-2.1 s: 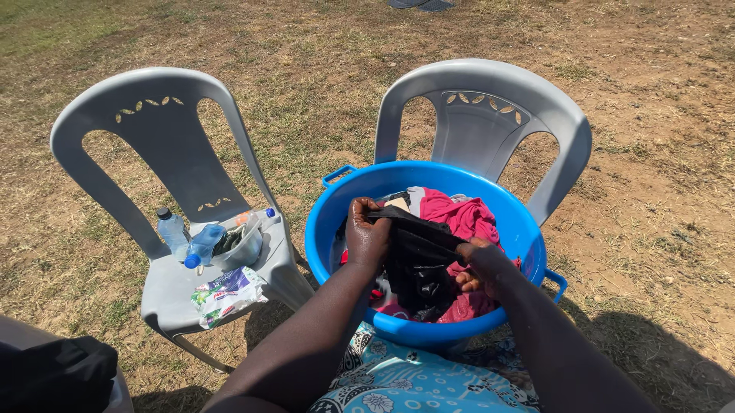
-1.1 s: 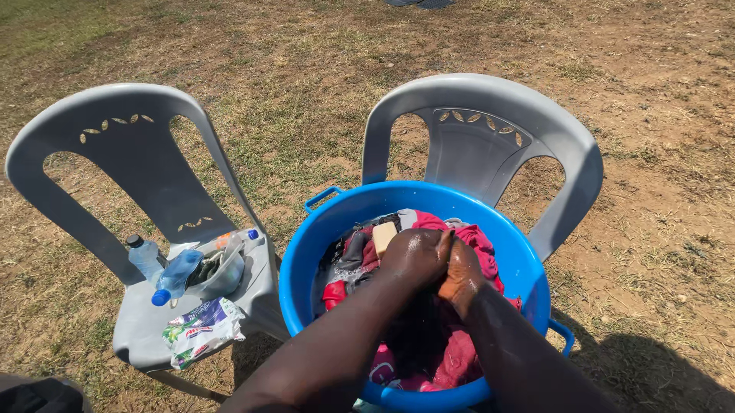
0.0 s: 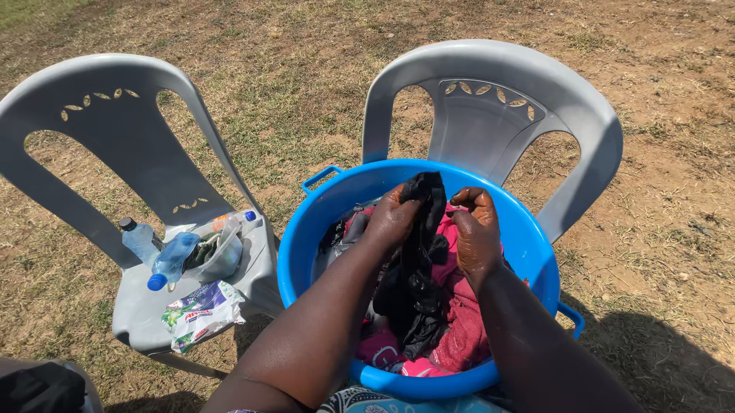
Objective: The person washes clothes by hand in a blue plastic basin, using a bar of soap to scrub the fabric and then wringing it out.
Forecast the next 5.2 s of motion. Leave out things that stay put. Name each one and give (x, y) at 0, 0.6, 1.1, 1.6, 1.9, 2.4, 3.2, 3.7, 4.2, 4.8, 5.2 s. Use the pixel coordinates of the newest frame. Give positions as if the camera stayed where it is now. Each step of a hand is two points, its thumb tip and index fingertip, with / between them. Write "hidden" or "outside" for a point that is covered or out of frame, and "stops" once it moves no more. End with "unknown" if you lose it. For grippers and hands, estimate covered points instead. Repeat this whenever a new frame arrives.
black garment: (416, 270) (424, 251) (432, 261) (431, 302) (427, 274) (448, 255) (424, 263) (432, 264) (438, 253) (431, 252) (396, 272)
left hand: (427, 195)/(432, 186) (344, 161)/(353, 153) (421, 209)/(422, 193) (471, 213)/(457, 223) (411, 187)/(409, 200) (412, 198)/(417, 180) (375, 175)/(381, 175) (450, 209)/(441, 208) (431, 228)/(444, 192) (446, 208)/(439, 199) (392, 297)/(385, 282)
right hand: (451, 209)/(456, 198) (483, 197)/(473, 193) (484, 201)/(484, 203) (457, 202)/(445, 207) (451, 216)/(448, 215) (470, 202)/(464, 201) (468, 202)/(468, 206) (449, 201)/(442, 205) (462, 206)/(446, 200) (443, 213)/(427, 227) (412, 250)/(416, 257)

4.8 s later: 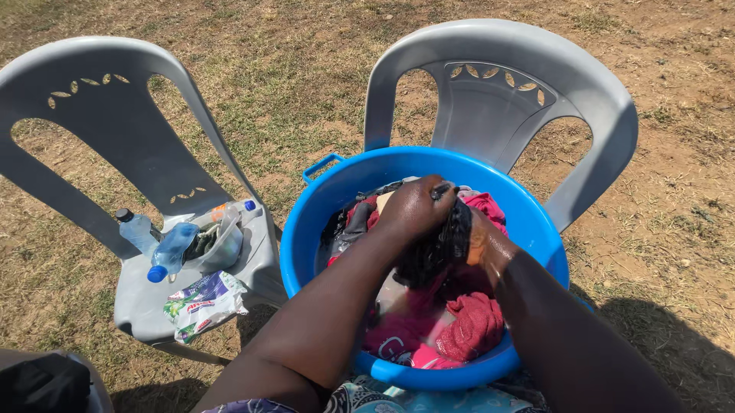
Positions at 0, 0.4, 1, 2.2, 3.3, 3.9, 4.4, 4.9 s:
black garment: (436, 243) (400, 263) (411, 257) (402, 235) (448, 191) (456, 236) outside outside
left hand: (452, 198)/(444, 189) (396, 288)/(389, 273) (430, 266)/(422, 240) (413, 227)/(418, 217) (438, 258)/(438, 259) (439, 231)/(436, 204) outside outside
right hand: (448, 203)/(431, 218) (415, 240)/(419, 248) (410, 269)/(416, 223) (415, 238)/(395, 248) (420, 229)/(419, 228) (454, 241)/(465, 223) outside outside

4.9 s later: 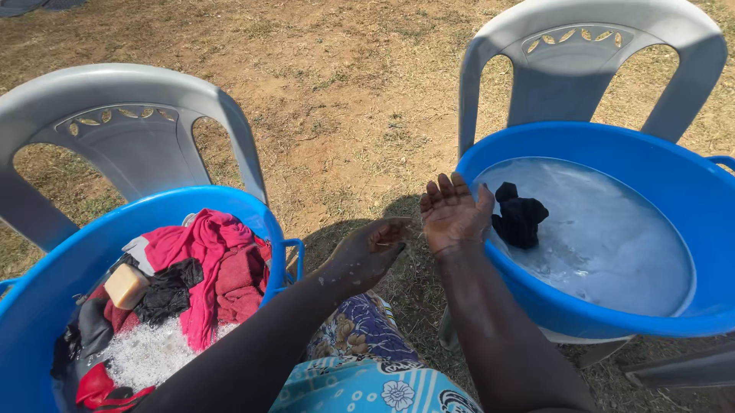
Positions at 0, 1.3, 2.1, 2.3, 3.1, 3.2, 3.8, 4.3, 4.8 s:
small black garment: hidden hidden (227, 263) (250, 250) (247, 264) (244, 269) (217, 256) (222, 254) (210, 252)
bar of soap: (125, 285) (138, 281) (161, 266) (208, 242) (191, 250) (182, 251) (170, 336) stops
left hand: (399, 248)/(407, 225) (187, 283)/(147, 273) (193, 283)/(162, 255) (235, 266)/(218, 232) (223, 251)/(190, 231) (218, 247)/(185, 229) (193, 257)/(197, 255) (199, 261)/(196, 253) (174, 252)/(177, 255)
right hand: (483, 190)/(451, 182) (216, 383)/(211, 367) (228, 253)/(219, 252) (233, 243)/(222, 243) (221, 235)/(203, 252) (221, 242)/(204, 253) (216, 241)/(211, 233) (218, 229)/(211, 225) (219, 231)/(218, 223)

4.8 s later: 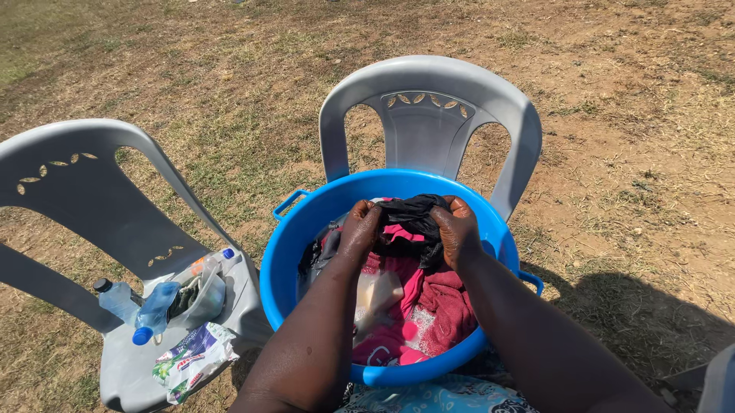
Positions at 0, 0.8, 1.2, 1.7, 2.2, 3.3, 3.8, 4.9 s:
small black garment: (411, 224) (401, 225) (409, 238) (441, 242) (412, 226) (415, 232) (365, 235) (388, 234)
left hand: (381, 210)/(381, 213) (334, 193)/(341, 191) (376, 221)/(378, 227) (440, 228)/(436, 231) (407, 200)/(406, 210) (417, 208)/(416, 218) (350, 189)/(359, 200) (385, 205)/(379, 205)
right hand: (432, 210)/(434, 203) (469, 201)/(465, 205) (463, 208)/(452, 210) (431, 212)/(421, 218) (429, 204)/(414, 204) (418, 201)/(397, 210) (378, 233)/(366, 230) (404, 204)/(398, 204)

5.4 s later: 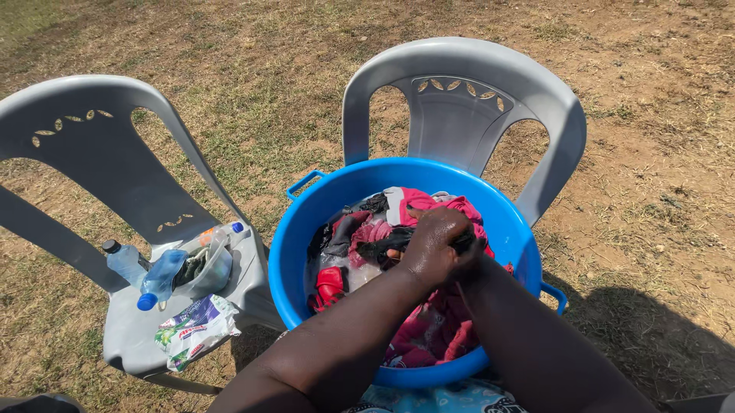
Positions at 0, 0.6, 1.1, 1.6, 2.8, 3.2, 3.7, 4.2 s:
small black garment: (396, 243) (417, 227) (464, 251) (372, 259) (401, 215) (409, 222) (410, 228) (470, 211)
left hand: (474, 244)/(461, 238) (419, 208)/(422, 209) (467, 229)/(461, 220) (376, 177)/(375, 187) (401, 188)/(398, 182) (422, 201)/(423, 179) (414, 189)/(412, 196) (463, 209)/(458, 192)
right hand: (439, 202)/(416, 211) (433, 193)/(425, 205) (444, 204)/(426, 205) (376, 265)/(374, 261) (419, 206)/(406, 203) (397, 244)/(391, 235) (396, 236)/(394, 232) (470, 224)/(481, 205)

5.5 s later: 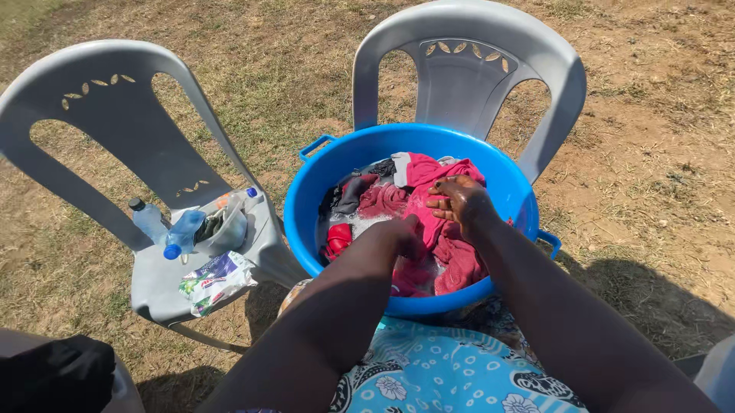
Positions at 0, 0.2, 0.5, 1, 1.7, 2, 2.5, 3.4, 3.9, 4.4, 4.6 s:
bar of soap: hidden hidden (398, 197) (353, 176) (380, 204) (376, 198) (373, 185) (366, 183) (358, 188) stops
pink shirt with white print: (436, 195) (436, 195) (436, 195) (405, 184) (423, 209) (423, 199) (439, 204) (458, 190) stops
black garment with red part: hidden hidden hidden hidden hidden hidden hidden hidden (420, 196) (401, 211) (384, 223)
left hand: (414, 250)/(414, 230) (411, 268)/(410, 244) (405, 214)/(386, 190) (361, 161)/(344, 168) (387, 210)/(374, 176) (383, 177)/(371, 177) (368, 173)/(346, 167) (372, 184)/(367, 171) (411, 194)/(411, 194) (391, 157)/(406, 174) (454, 187)/(447, 207)
right hand: (444, 186)/(440, 186) (433, 199)/(432, 200) (412, 265)/(418, 250) (389, 267)/(395, 249) (462, 174)/(475, 187) (412, 242)/(415, 207) (490, 168)/(500, 161) (404, 267)/(401, 263) (468, 153)/(458, 151) (424, 193)/(413, 216) (418, 197)/(407, 211)

